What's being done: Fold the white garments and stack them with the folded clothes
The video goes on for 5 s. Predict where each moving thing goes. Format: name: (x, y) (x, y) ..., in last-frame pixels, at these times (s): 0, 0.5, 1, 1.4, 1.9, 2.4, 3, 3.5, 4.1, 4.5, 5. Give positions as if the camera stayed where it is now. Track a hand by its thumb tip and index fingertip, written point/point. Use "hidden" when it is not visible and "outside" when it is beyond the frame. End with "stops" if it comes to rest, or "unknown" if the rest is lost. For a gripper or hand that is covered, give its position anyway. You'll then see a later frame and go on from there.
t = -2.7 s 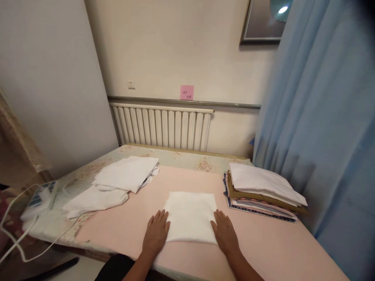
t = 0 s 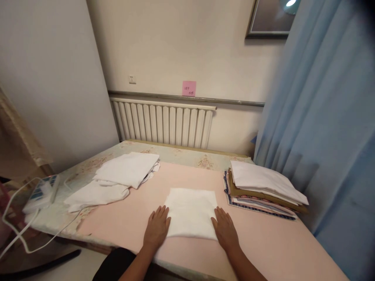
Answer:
left hand: (169, 218)/(169, 208) (169, 218)/(169, 208) (169, 218)/(169, 208) (169, 218)/(169, 208) (169, 218)/(169, 208) (189, 212)/(189, 202) (200, 215)/(201, 205) (192, 214)/(192, 204) (184, 215)/(184, 204) stops

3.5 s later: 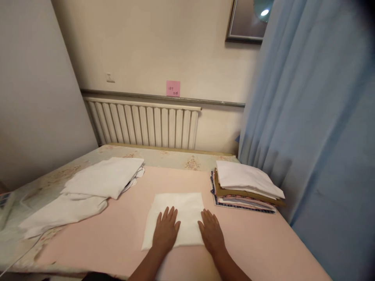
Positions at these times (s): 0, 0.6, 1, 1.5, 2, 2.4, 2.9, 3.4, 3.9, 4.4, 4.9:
left hand: (178, 221)/(178, 210) (170, 223)/(170, 211) stops
right hand: (200, 222)/(201, 213) (200, 222)/(201, 213) (200, 222)/(201, 213) (200, 222)/(201, 213) (201, 221)/(201, 213) (197, 215)/(197, 206) (172, 222)/(171, 212) (176, 222)/(177, 211) (185, 223)/(186, 211) (194, 225)/(195, 214) (176, 224)/(177, 212)

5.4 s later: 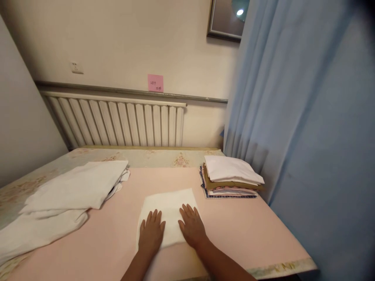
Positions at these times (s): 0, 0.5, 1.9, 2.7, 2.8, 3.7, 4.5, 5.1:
left hand: (162, 221)/(161, 212) (178, 220)/(178, 209) (160, 220)/(158, 208) unknown

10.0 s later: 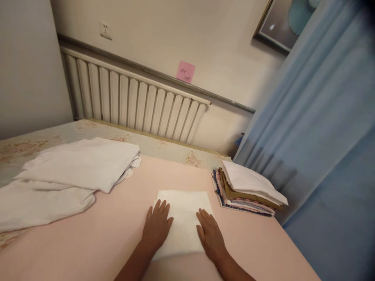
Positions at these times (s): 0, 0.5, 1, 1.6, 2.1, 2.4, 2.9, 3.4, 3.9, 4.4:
left hand: (168, 217)/(169, 206) (169, 218)/(170, 206) (168, 215)/(168, 204) (185, 229)/(187, 210) (176, 217)/(174, 204) (172, 212)/(169, 201) (171, 207)/(171, 196) stops
right hand: (200, 226)/(196, 214) (180, 212)/(178, 200) (184, 205)/(184, 194) (185, 204)/(184, 194) (185, 204)/(184, 194) (186, 204)/(185, 193) (184, 205)/(182, 195) (193, 203)/(194, 194) (198, 205)/(199, 197) (201, 207)/(201, 198)

